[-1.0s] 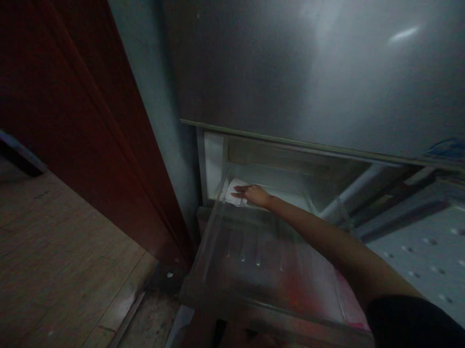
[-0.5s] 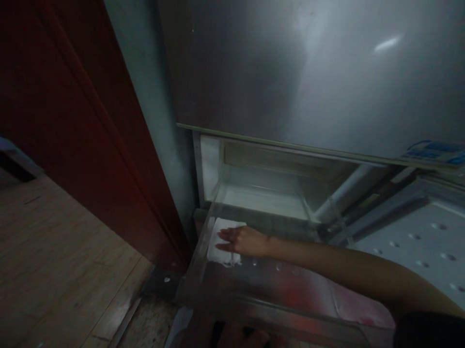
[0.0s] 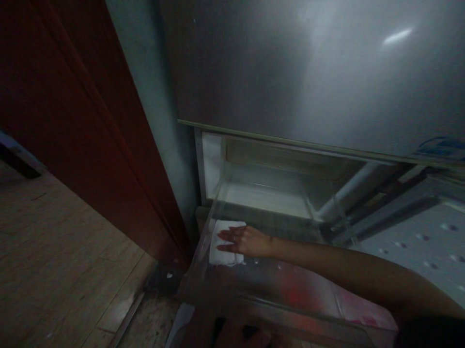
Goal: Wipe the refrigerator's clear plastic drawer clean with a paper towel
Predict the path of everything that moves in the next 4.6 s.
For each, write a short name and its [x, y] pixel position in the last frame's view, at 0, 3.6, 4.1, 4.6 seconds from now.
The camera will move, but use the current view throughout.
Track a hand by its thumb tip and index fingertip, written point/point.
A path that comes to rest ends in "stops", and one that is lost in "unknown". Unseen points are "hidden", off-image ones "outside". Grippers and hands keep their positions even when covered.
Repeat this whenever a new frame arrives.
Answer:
white paper towel: [227, 243] [232, 208] [231, 210] [225, 261]
right hand: [230, 247]/[218, 248] [237, 211]/[225, 210] [235, 214]/[226, 213] [226, 270]/[214, 272]

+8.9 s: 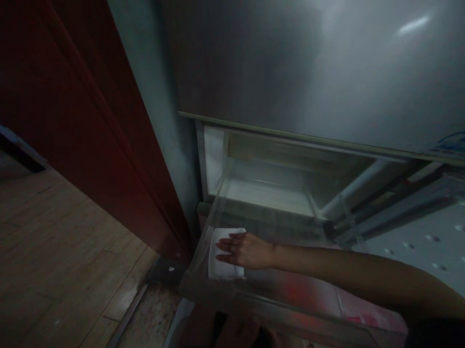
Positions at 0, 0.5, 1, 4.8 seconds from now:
white paper towel: [227, 253] [234, 193] [232, 219] [242, 259]
right hand: [229, 259]/[218, 258] [241, 196]/[229, 195] [235, 223]/[224, 220] [246, 272]/[234, 266]

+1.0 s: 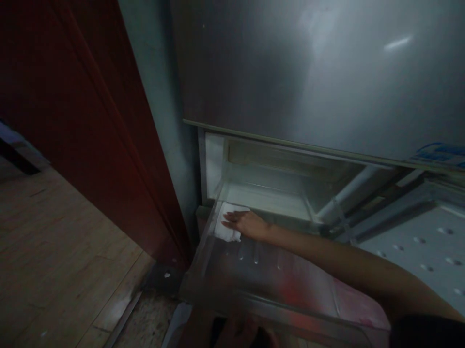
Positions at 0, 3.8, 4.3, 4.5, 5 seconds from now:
white paper towel: [231, 222] [241, 262] [243, 230] [243, 219] [246, 197]
left hand: [259, 309]/[262, 301] [254, 304]/[254, 292] unknown
right hand: [234, 227]/[223, 223] [244, 276]/[233, 269] [246, 236]/[235, 230] [248, 223]/[237, 217] [253, 200]/[241, 198]

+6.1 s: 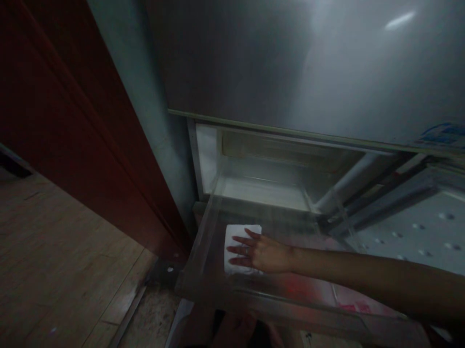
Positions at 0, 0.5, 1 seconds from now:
white paper towel: [243, 249] [246, 198] [243, 210]
right hand: [245, 264]/[232, 263] [250, 201]/[236, 204] [248, 219]/[234, 218]

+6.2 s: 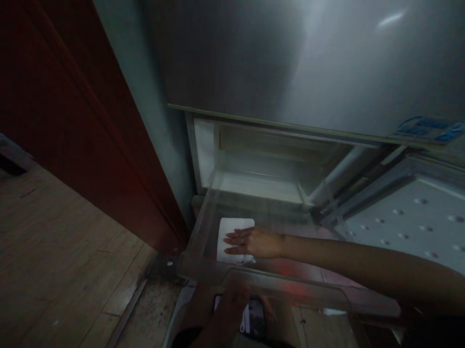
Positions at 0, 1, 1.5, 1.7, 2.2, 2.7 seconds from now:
white paper towel: [236, 240] [241, 180] [237, 233] [235, 241] [240, 191] [239, 201]
right hand: [239, 249]/[226, 252] [246, 183]/[232, 181] [239, 240]/[226, 243] [238, 255]/[226, 258] [245, 195]/[231, 196] [245, 207]/[230, 206]

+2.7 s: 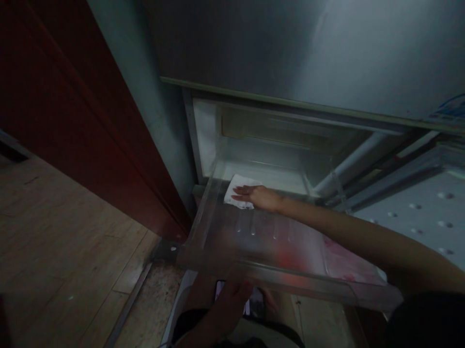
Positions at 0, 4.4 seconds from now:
white paper towel: [241, 192] [245, 172]
right hand: [248, 198]/[232, 198] [254, 175]/[236, 173]

